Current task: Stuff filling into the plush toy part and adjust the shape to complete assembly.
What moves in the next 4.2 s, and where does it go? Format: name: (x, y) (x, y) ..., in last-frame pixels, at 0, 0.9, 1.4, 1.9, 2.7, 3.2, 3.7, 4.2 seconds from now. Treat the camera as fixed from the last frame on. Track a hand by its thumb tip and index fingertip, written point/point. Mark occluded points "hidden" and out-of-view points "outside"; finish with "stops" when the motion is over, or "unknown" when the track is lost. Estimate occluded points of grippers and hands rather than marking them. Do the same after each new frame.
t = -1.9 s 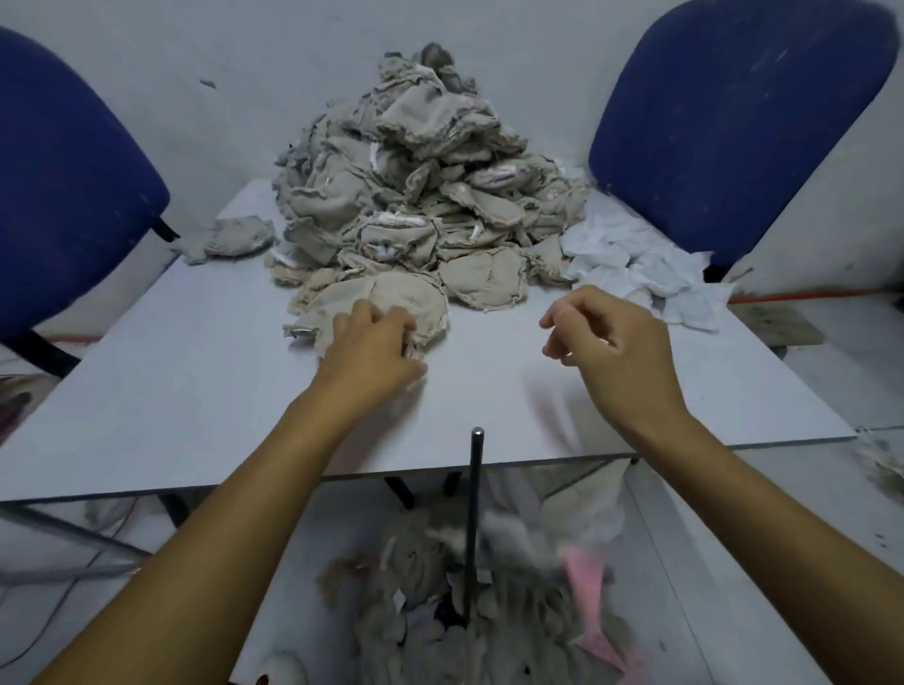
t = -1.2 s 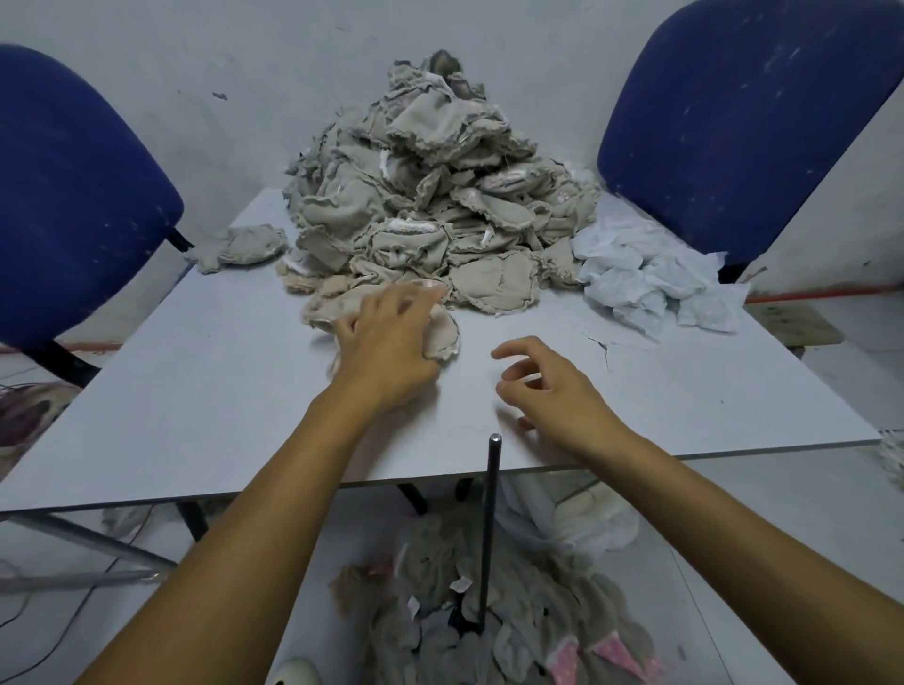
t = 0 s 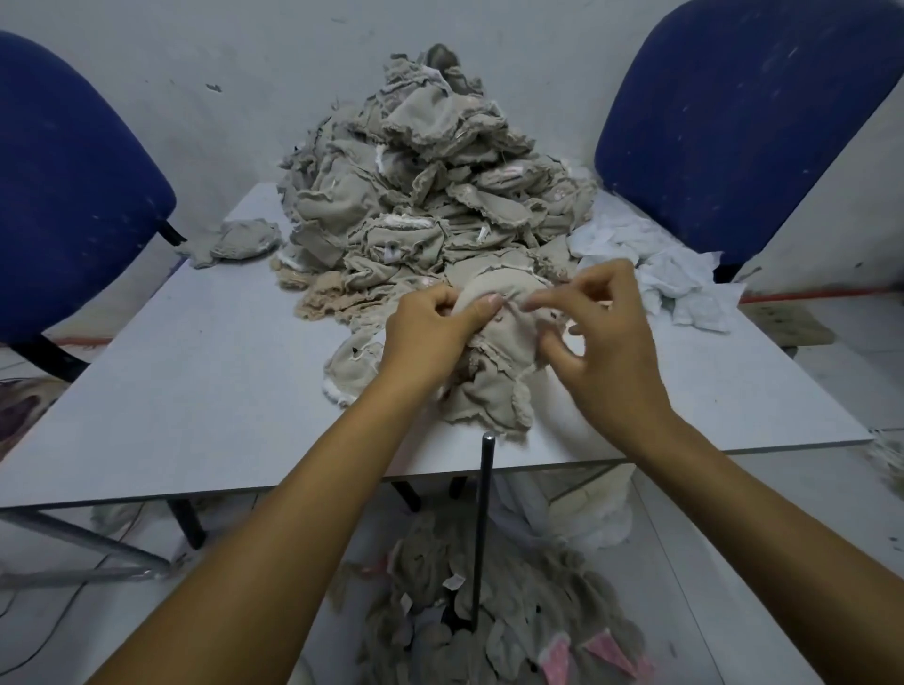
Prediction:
grey plush toy skin with pink hat: (497, 342) (503, 409) (505, 399) (504, 404) (492, 450) (494, 468) (516, 361) (507, 376)
left hand: (501, 295)/(486, 312) (521, 396)/(511, 371) (519, 437)/(498, 417) (492, 389)/(487, 395) (468, 482)/(466, 453) (476, 492)/(457, 486) (534, 380)/(503, 373) (488, 360)/(488, 369)
right hand: (536, 319)/(527, 289) (510, 354)/(509, 369) (516, 388)/(504, 392) (497, 416)/(487, 405) (504, 465)/(513, 449) (497, 487)/(519, 472) (521, 357)/(532, 355) (531, 372)/(495, 373)

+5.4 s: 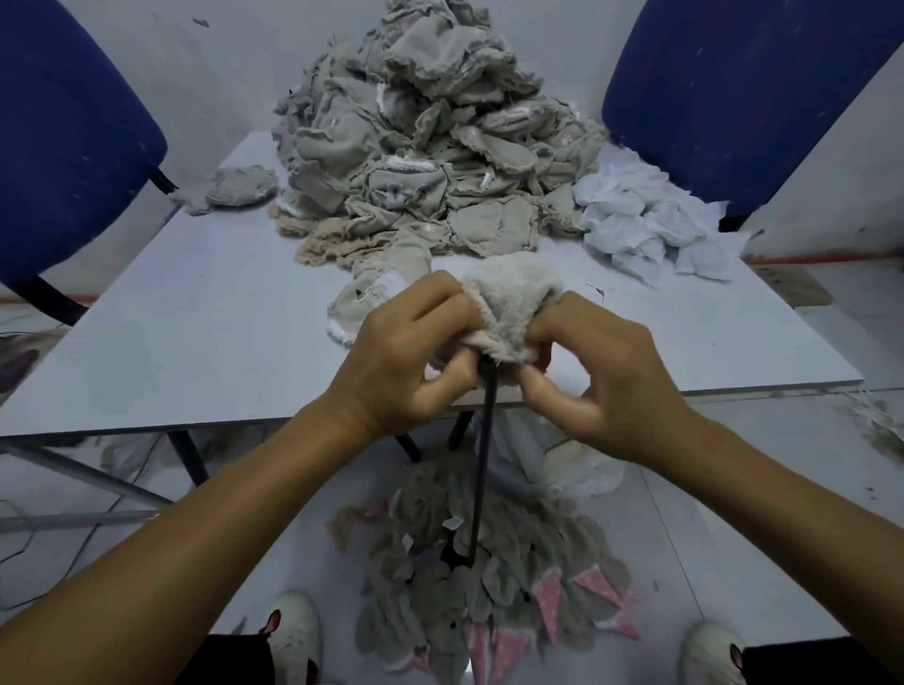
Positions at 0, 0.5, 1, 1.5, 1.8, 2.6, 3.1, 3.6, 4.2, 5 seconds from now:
grey plush toy skin with pink hat: (504, 314) (495, 412) (508, 421) (504, 308) (518, 311) (495, 297) (516, 286) (499, 293) (522, 288) (520, 267)
left hand: (469, 333)/(466, 335) (476, 454)/(469, 457) (493, 477)/(492, 459) (500, 301)/(489, 287) (514, 285)/(497, 287) (499, 264)/(482, 270) (524, 288)/(504, 269) (491, 281)/(481, 282) (532, 327)/(516, 304) (508, 307)/(500, 295)
right hand: (522, 356)/(531, 352) (499, 465)/(507, 464) (507, 470)/(513, 448) (548, 333)/(522, 316) (524, 327)/(526, 323) (525, 320)/(489, 286) (524, 299)/(544, 312) (500, 300)/(514, 308) (528, 300)/(538, 307) (507, 318)/(527, 327)

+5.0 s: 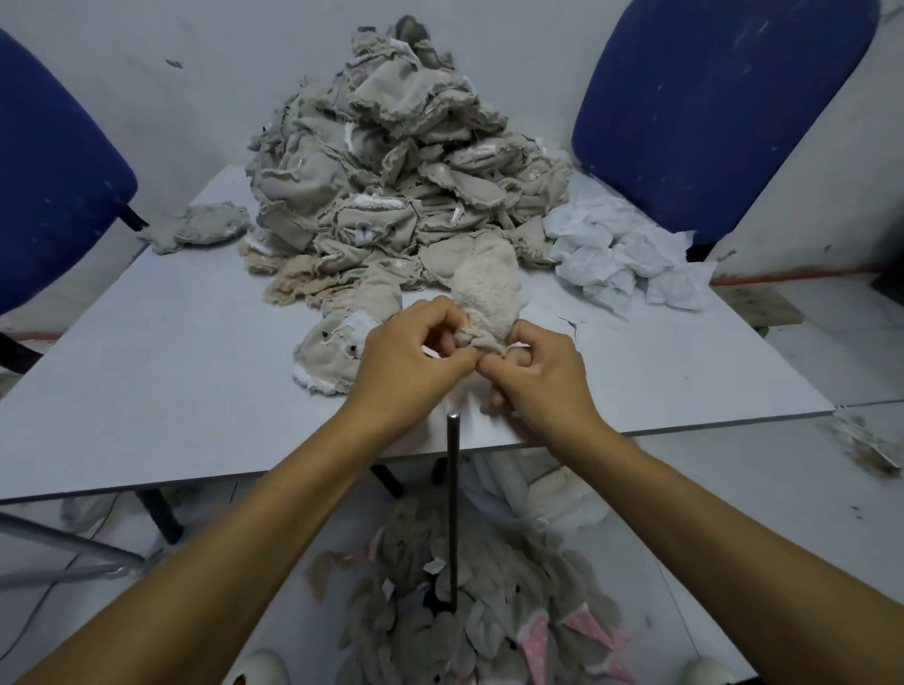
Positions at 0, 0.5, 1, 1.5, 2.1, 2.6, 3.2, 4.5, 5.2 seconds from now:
grey plush toy skin with pink hat: (486, 308) (458, 356) (468, 340) (469, 361) (459, 362) (436, 363) (473, 384) (460, 400) (455, 403)
left hand: (475, 349)/(466, 337) (450, 353)/(442, 351) (460, 347)/(453, 359) (460, 389)/(469, 331) (447, 401)/(465, 321) (437, 372)/(429, 341) (442, 431)/(425, 410) (470, 368)/(474, 352) (460, 359)/(471, 359)
right hand: (476, 358)/(496, 368) (456, 369)/(465, 388) (464, 353)/(483, 377) (478, 351)/(465, 359) (483, 349)/(478, 379) (475, 340)/(475, 335) (539, 326)/(534, 306) (474, 368)/(477, 341) (466, 364)/(470, 357)

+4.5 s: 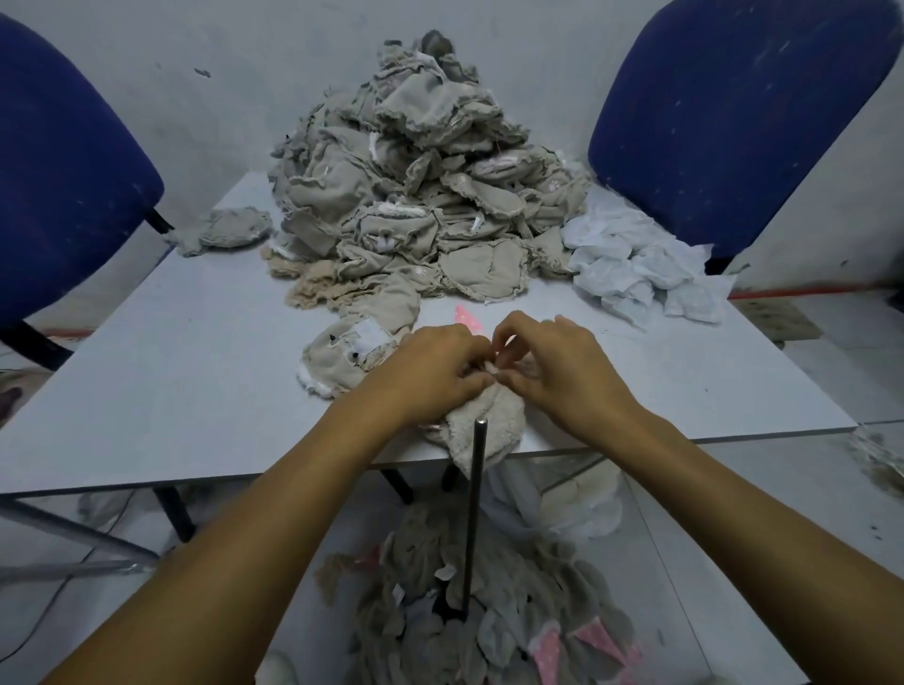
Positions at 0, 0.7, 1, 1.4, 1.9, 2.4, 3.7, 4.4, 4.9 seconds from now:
grey plush toy skin with pink hat: (480, 407) (475, 409) (470, 413) (482, 399) (472, 377) (476, 445) (490, 464) (489, 465) (481, 485)
left hand: (491, 375)/(494, 359) (481, 365)/(492, 366) (473, 357)/(473, 356) (479, 361)/(476, 331) (439, 414)/(420, 424) (487, 456)/(461, 423) (484, 443)/(464, 442) (473, 405)/(450, 438) (486, 461)/(456, 467)
right hand: (495, 375)/(498, 348) (487, 371)/(491, 364) (486, 360)/(489, 358) (497, 363)/(501, 349) (486, 412)/(488, 402) (505, 431)/(507, 386) (488, 454)/(490, 432) (484, 447)/(485, 441) (473, 489)/(491, 497)

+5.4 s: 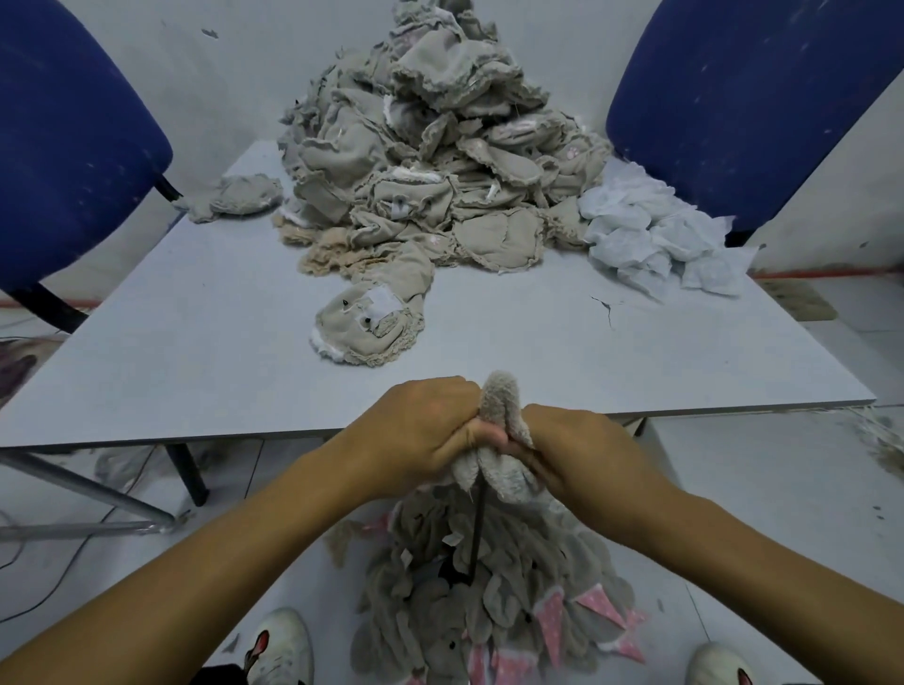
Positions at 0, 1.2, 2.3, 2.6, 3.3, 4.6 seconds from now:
grey plush toy skin with pink hat: (497, 438) (497, 421) (475, 430) (489, 418) (475, 414) (502, 401)
left hand: (512, 423)/(478, 426) (488, 413)/(488, 400) (458, 425)/(436, 402) (501, 399)/(486, 379) (445, 431)/(464, 385) (506, 398)/(497, 367)
right hand: (487, 447)/(501, 447) (512, 441)/(504, 401) (477, 426)/(494, 411) (502, 411)/(517, 403) (501, 406)/(500, 372) (515, 380)/(518, 371)

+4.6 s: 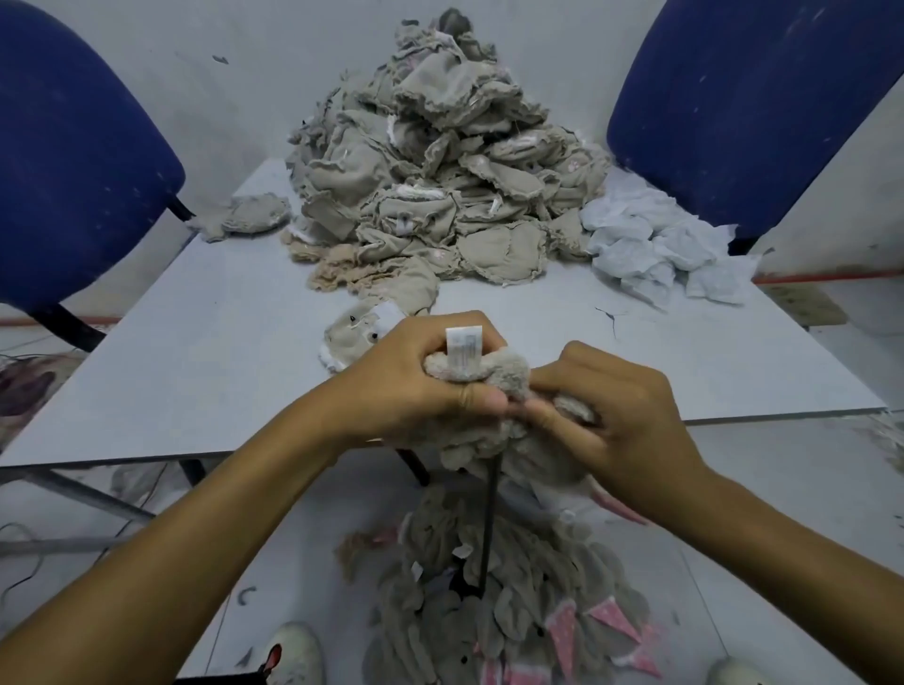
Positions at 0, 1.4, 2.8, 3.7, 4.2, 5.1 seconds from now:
grey plush toy skin with pink hat: (506, 415) (550, 361) (516, 376) (510, 383) (504, 384) (499, 373)
small white filling pouch: hidden hidden (548, 337) (541, 352) (535, 359) (513, 346)
left hand: (510, 412)/(500, 381) (522, 350)/(539, 328) (513, 329)/(526, 326) (503, 332)/(517, 316) (507, 326)/(524, 318) (499, 317)/(519, 306)
right hand: (518, 395)/(521, 385) (604, 318)/(595, 291) (548, 350)/(541, 315) (529, 351)/(528, 332) (517, 342)/(514, 344) (526, 338)/(505, 324)

